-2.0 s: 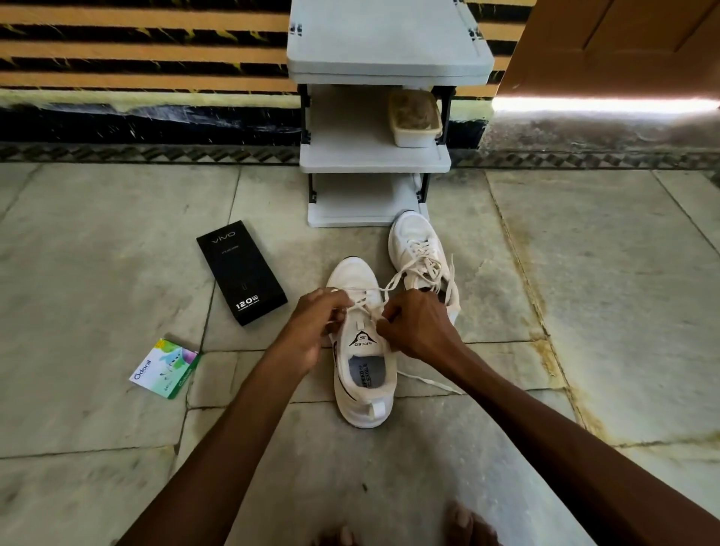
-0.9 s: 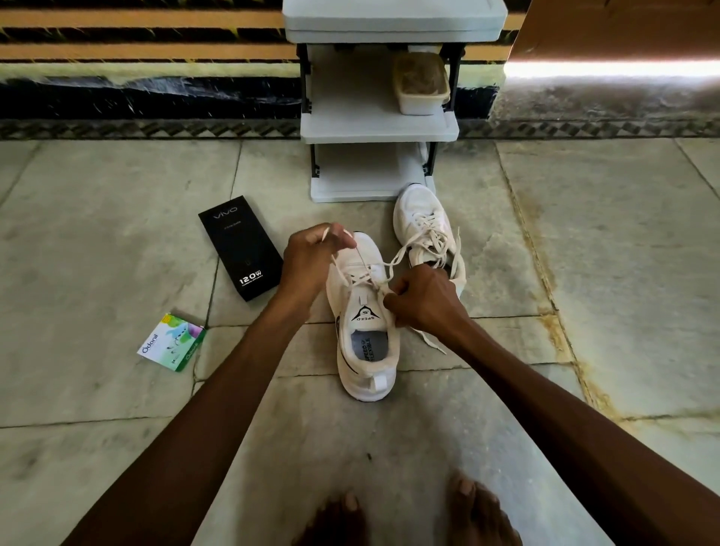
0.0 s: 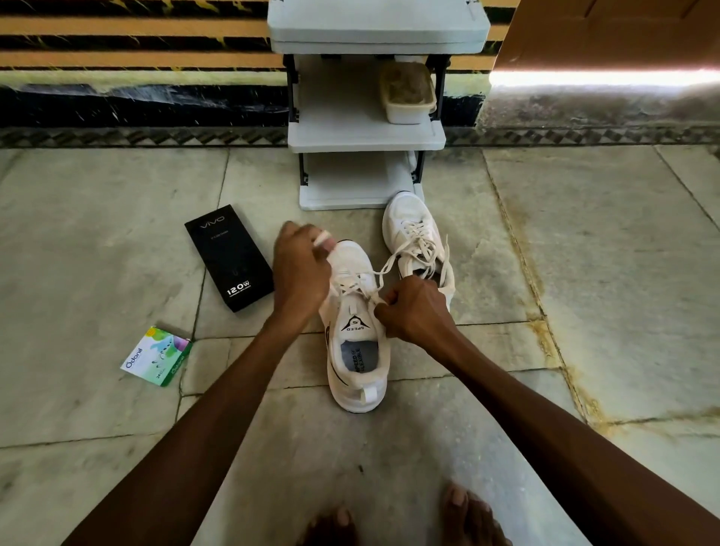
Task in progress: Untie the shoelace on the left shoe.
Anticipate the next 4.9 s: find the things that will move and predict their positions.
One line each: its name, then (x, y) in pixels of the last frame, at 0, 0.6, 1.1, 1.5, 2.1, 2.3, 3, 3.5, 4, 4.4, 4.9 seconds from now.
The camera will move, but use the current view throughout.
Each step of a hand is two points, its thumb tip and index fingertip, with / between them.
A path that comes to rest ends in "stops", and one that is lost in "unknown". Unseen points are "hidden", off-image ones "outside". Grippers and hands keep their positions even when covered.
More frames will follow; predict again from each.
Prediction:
white shoelace: (353, 281) (371, 285) (352, 285) (364, 284) (359, 279) (356, 281) (356, 281) (352, 279) (357, 279) (356, 266) (359, 270)
left hand: (323, 240)/(327, 241) (370, 269)/(351, 284) (324, 255)/(310, 246) (346, 284)/(344, 281) (363, 235)/(380, 272) (371, 238)/(371, 266) (351, 257)/(347, 230) (347, 249)/(350, 264) (337, 275)/(336, 267) (339, 231)/(349, 236) (367, 230)/(352, 255)
right hand: (385, 308)/(400, 318) (384, 306)/(394, 319) (369, 302)/(386, 315) (369, 305)/(378, 297) (372, 318)/(381, 298) (374, 319)/(382, 296) (371, 315)/(378, 288) (370, 312)/(376, 293) (372, 316)/(376, 296) (377, 304)/(381, 297) (372, 313)/(374, 289)

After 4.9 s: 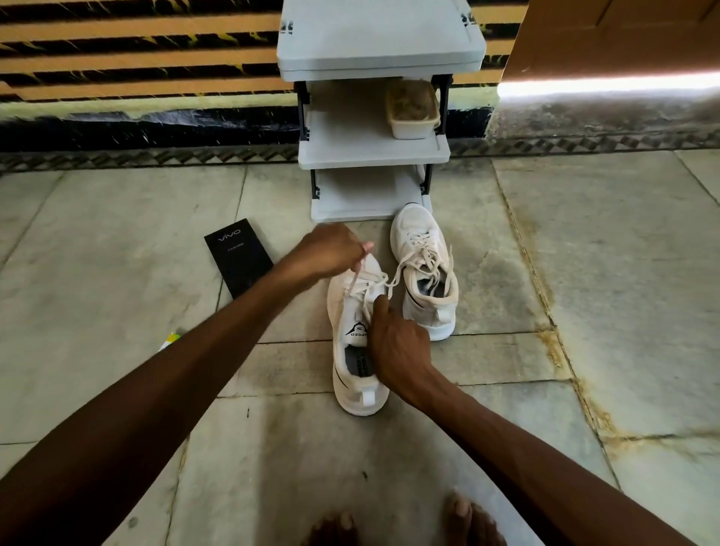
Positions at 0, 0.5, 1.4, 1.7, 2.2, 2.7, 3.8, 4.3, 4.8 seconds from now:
white shoelace: (362, 280) (363, 281) (363, 286) (364, 288) (359, 281) (343, 267) (338, 286) (352, 293) (352, 293)
left hand: (370, 242)/(356, 266) (342, 260)/(342, 254) (350, 285)/(355, 269) (361, 312)/(366, 298) (353, 268)/(354, 291) (330, 213)/(336, 236) (321, 234)/(320, 248) (336, 303)/(296, 291) (342, 310)/(328, 289)
right hand: (376, 322)/(379, 299) (378, 319)/(378, 295) (377, 304)/(382, 308) (378, 310)/(384, 308) (377, 313)/(381, 304) (382, 315)/(386, 291) (377, 319)/(381, 306) (385, 322)/(391, 311) (392, 318)/(388, 284)

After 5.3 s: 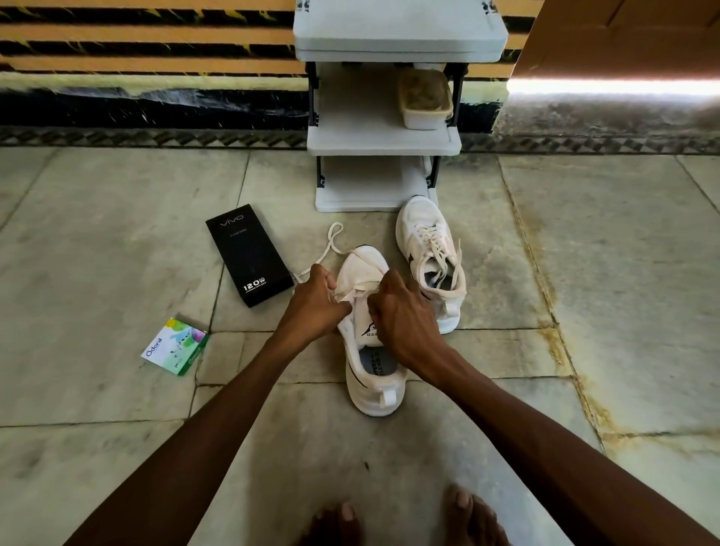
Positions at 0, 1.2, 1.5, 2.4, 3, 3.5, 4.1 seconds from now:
white shoelace: (358, 287) (358, 284) (363, 286) (365, 268) (383, 270) (382, 274) (383, 284)
left hand: (353, 306)/(337, 286) (353, 305)/(344, 275) (356, 304)/(347, 272) (356, 304)/(343, 271) (355, 307)/(344, 275) (356, 307)/(351, 292) (364, 292)/(368, 290)
right hand: (377, 310)/(376, 310) (373, 284)/(374, 281) (375, 298)/(386, 299) (370, 254)/(373, 264) (416, 214)/(415, 195) (391, 236)/(406, 247) (386, 303)/(406, 307)

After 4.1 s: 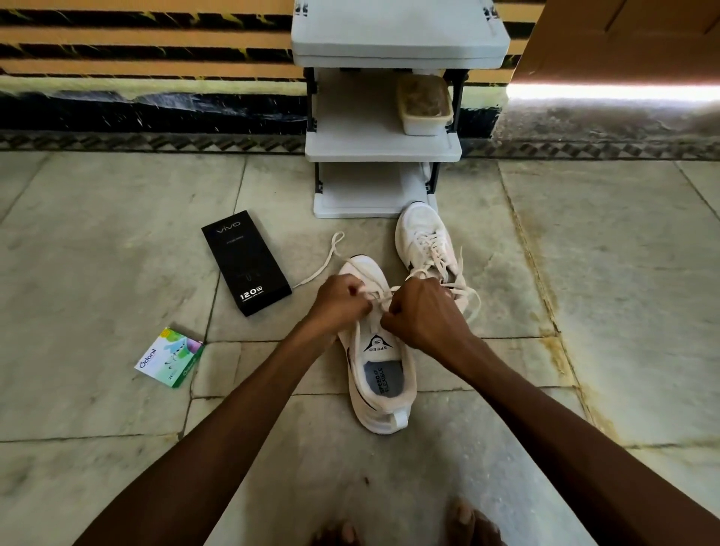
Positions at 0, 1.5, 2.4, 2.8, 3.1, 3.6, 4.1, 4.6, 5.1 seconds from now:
white shoelace: (384, 294) (382, 304) (366, 299) (361, 300) (362, 305) (354, 306) (362, 290) (364, 271) (363, 295)
left hand: (364, 301)/(368, 299) (371, 306)/(359, 291) (343, 236)/(343, 247) (317, 288)/(310, 301) (366, 325)/(351, 327) (353, 317)/(352, 325) (351, 324)/(347, 323) (350, 318)/(346, 316) (353, 318)/(354, 322)
right hand: (386, 313)/(407, 318) (391, 318)/(406, 330) (391, 319)/(406, 331) (382, 315)/(374, 298) (368, 308)/(361, 297) (358, 298)/(356, 290) (373, 284)/(365, 263) (376, 235)/(382, 233) (373, 281)/(373, 284)

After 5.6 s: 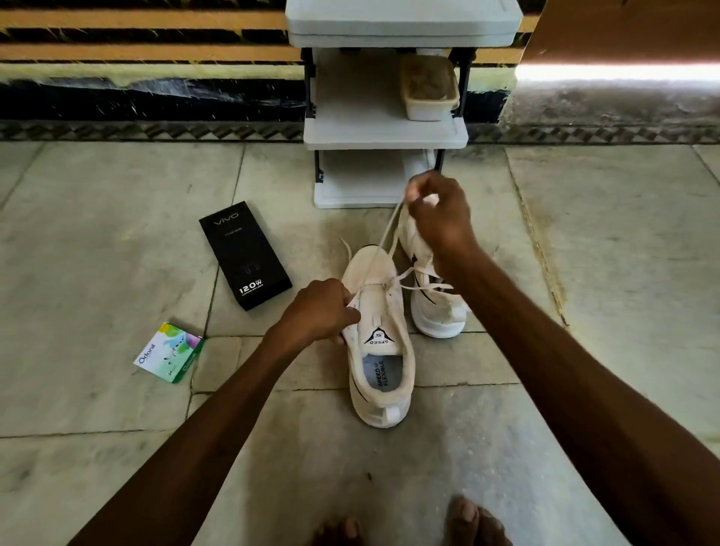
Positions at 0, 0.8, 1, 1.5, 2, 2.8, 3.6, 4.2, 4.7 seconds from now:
white shoelace: (390, 239) (368, 286) (396, 249) (370, 283) (370, 273) (378, 263) (387, 273) (397, 230) (393, 264)
left hand: (351, 314)/(348, 320) (356, 316)/(349, 322) (353, 317)/(352, 323) (358, 314)/(356, 320) (355, 316)/(350, 316) (356, 312)/(354, 290) (362, 315)/(355, 278) (354, 319)/(367, 272) (359, 320)/(364, 273)
right hand: (418, 201)/(410, 196) (370, 276)/(367, 271) (405, 209)/(393, 207) (376, 286)/(375, 274) (366, 258)/(377, 248) (374, 257)/(375, 263) (410, 263)/(407, 261) (413, 143)/(410, 132) (392, 275)/(401, 271)

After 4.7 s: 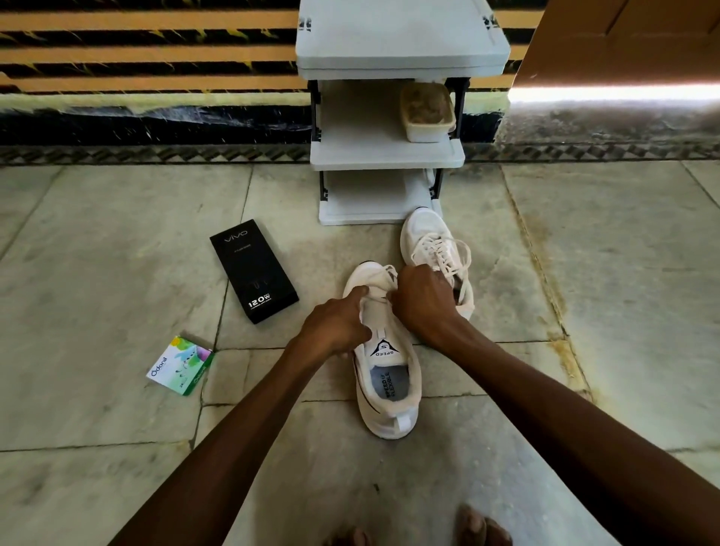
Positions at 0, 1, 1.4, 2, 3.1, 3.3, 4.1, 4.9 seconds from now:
white shoelace: (396, 277) (412, 262) (414, 257) (398, 242) (418, 245) (449, 216) (579, 197) (592, 256)
left hand: (364, 331)/(368, 286) (365, 333)/(374, 289) (370, 330)/(374, 287) (371, 327)/(373, 284) (375, 304)/(375, 270) (451, 277)/(432, 225) (501, 257)/(509, 232) (600, 213)/(616, 209)
right hand: (396, 287)/(403, 283) (402, 284)/(397, 287) (398, 294)/(394, 277) (418, 222)/(406, 223) (422, 226)/(421, 233) (457, 197)/(454, 202) (599, 175)/(591, 187) (587, 275)/(568, 247)

